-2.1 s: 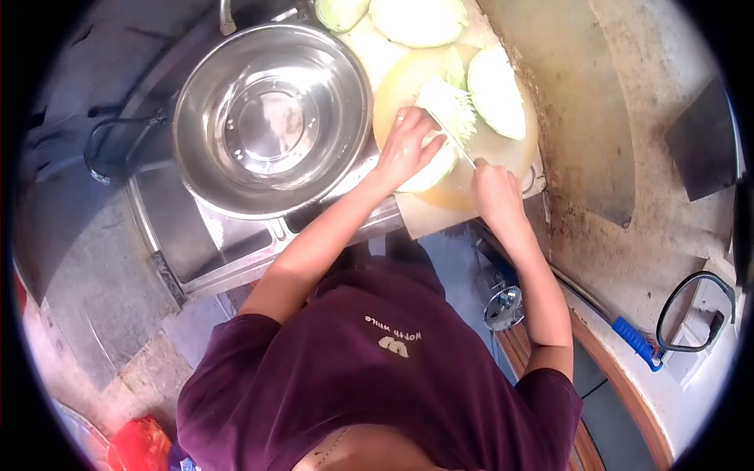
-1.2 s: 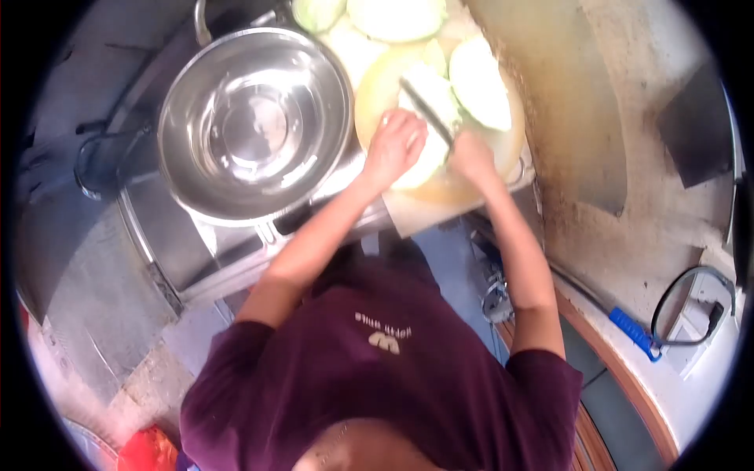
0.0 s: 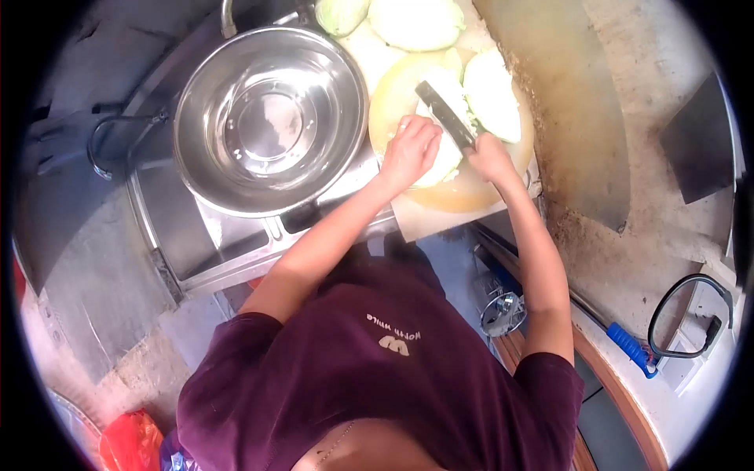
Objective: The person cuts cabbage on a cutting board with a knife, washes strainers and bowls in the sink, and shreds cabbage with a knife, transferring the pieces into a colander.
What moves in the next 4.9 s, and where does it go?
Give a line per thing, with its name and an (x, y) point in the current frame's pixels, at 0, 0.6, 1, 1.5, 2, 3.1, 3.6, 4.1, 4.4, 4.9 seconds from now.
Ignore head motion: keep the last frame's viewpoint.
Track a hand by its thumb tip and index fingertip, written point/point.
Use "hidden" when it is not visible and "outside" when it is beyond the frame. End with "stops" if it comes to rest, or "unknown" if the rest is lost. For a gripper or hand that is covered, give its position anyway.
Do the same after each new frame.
cleaver with wooden handle: (452, 122) (455, 126) (441, 125) (457, 153) (459, 161) (456, 174) (450, 164) (449, 165) (438, 152) (434, 152)
sliced cabbage piece: (439, 151) (442, 146) (441, 145) (444, 147) (443, 146) (444, 152) (444, 153) (444, 149) (445, 134) (447, 132)
left hand: (436, 139)/(438, 134) (440, 150)/(441, 145) (440, 144)/(442, 137) (441, 142)/(441, 137) (438, 149)/(437, 145) (432, 160)/(432, 150) (431, 162)/(432, 155) (430, 166)/(430, 159) stops
right hand: (473, 152)/(474, 152) (470, 151)/(476, 153) (467, 162)/(467, 165) (477, 181)/(478, 181) (473, 187)/(477, 190) (467, 198)/(470, 201) (464, 196)/(466, 198) (462, 197)/(465, 202) (451, 174)/(454, 180) (447, 177)/(451, 183)

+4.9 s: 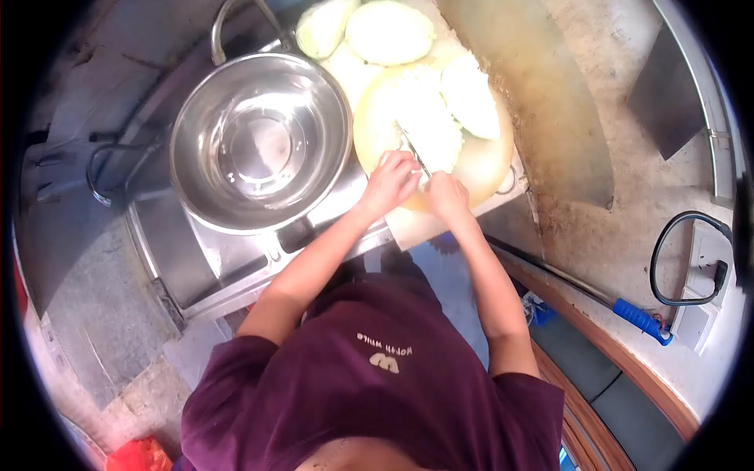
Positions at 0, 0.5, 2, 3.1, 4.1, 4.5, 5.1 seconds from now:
cleaver with wooden handle: (418, 159) (421, 167) (417, 161) (429, 175) (425, 171) (416, 151) (476, 201)
left hand: (418, 173)/(416, 166) (417, 177)/(413, 167) (415, 176)/(415, 166) (402, 178)/(402, 167) (415, 176)/(409, 164) (416, 177)/(413, 166) (361, 144)/(364, 138)
right hand: (434, 181)/(438, 187) (433, 196)/(440, 202) (428, 186)/(434, 195) (440, 198)/(451, 209) (435, 197)/(443, 207) (429, 177)/(435, 184) (478, 206)/(467, 215)

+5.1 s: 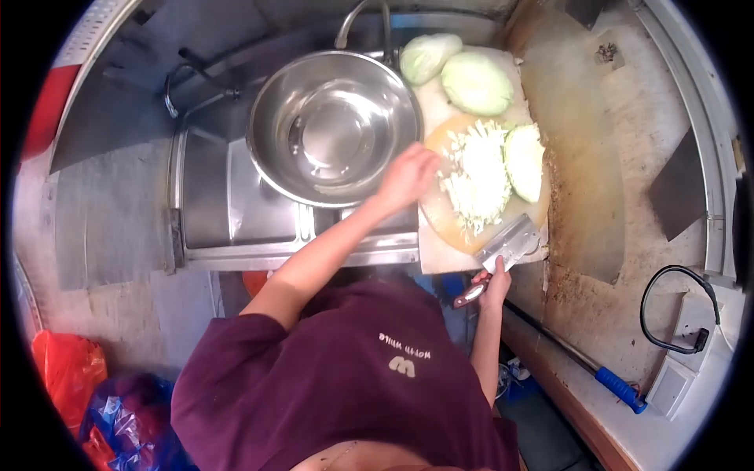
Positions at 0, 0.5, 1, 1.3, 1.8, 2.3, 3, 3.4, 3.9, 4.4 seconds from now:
cleaver with wooden handle: (501, 252) (499, 230) (496, 235) (496, 235) (496, 235) (496, 235) (496, 235) (496, 235) (496, 235) hidden
large stainless steel bowl: (335, 128) (335, 128) (329, 129) (338, 130) (324, 133) (336, 142) (318, 139) (271, 202) (197, 193) (239, 179)
left hand: (434, 163)/(436, 160) (228, 108)/(231, 103) (262, 75)/(264, 75) (279, 78)/(272, 58) (257, 101)/(262, 94) (301, 122)/(298, 116) (367, 237)/(357, 208) (177, 200)/(196, 192) (154, 183)/(162, 179) (227, 203)/(232, 204)
right hand: (502, 256)/(490, 261) (497, 227)/(496, 240) (398, 189)/(396, 198) (399, 224)/(395, 230) (382, 178)/(388, 185) (368, 204)/(370, 201) (327, 219)/(326, 192) (352, 200)/(345, 202) (373, 185)/(368, 187) (417, 175)/(413, 175)

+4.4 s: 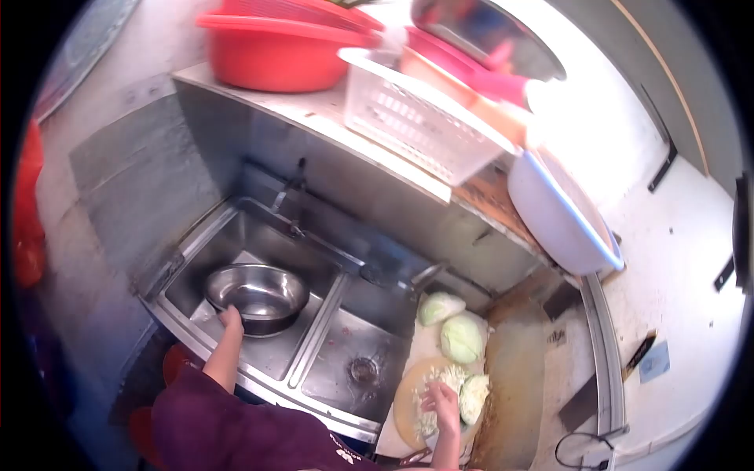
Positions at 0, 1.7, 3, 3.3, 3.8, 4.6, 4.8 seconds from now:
red plastic colander: (300, 14) hidden (174, 349) (175, 354) (172, 339) (339, 342) (353, 335)
blue colander with green onions: hidden hidden (171, 142) outside (291, 7) hidden hidden

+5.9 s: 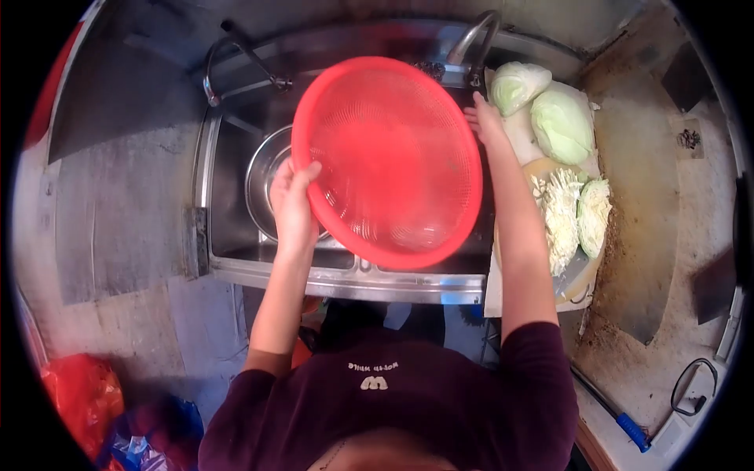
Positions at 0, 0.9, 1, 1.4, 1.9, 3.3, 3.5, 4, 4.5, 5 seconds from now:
red plastic colander: (386, 161) (425, 159) (423, 156) (412, 147) (395, 144) (428, 148) (432, 152) (375, 128) (327, 141) (384, 168)
left hand: (312, 163)/(312, 156) (377, 134)/(379, 135) (373, 132)/(375, 133) (357, 125)/(361, 127) (345, 124)/(345, 129) (454, 101)/(444, 100) (437, 115)/(428, 104) (341, 130)/(332, 119) (213, 150)/(221, 131) (288, 142)/(291, 131)
right hand: (476, 93)/(472, 102) (402, 120)/(409, 121) (398, 119)/(405, 122) (389, 110)/(395, 113) (446, 155)/(445, 152) (468, 193)/(465, 188) (474, 141)/(471, 138) (469, 80)/(481, 93) (481, 80)/(469, 91) (484, 209)/(485, 201)

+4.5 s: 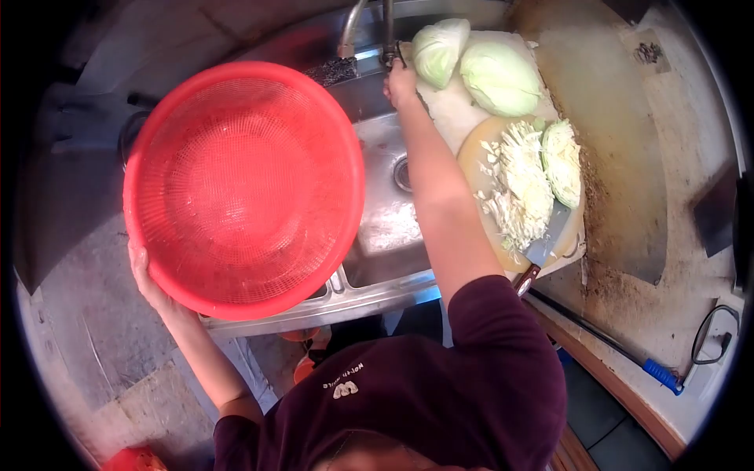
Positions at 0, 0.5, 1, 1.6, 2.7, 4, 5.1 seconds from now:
cleaver with wooden handle: (543, 244) (543, 244) (543, 244) (545, 246) (529, 285) (554, 277) (459, 205)
red plastic colander: (244, 191) (312, 188) (358, 152) (343, 144) stops
sliced cabbage piece: (518, 185) (518, 185) (518, 185) (518, 185) (544, 215) (512, 181) (457, 138)
left hand: (142, 249)/(144, 225) (204, 211)/(205, 196) (270, 164)/(274, 161) (552, 242)/(564, 193) (562, 262)/(564, 229) (557, 169)/(545, 131) (479, 147)/(439, 107)
right hand: (396, 57)/(388, 73) (437, 195)/(436, 185) (424, 269)/(417, 254) (530, 274)/(532, 277) (518, 294)/(519, 291) (547, 305)/(540, 305) (469, 235)/(463, 229)

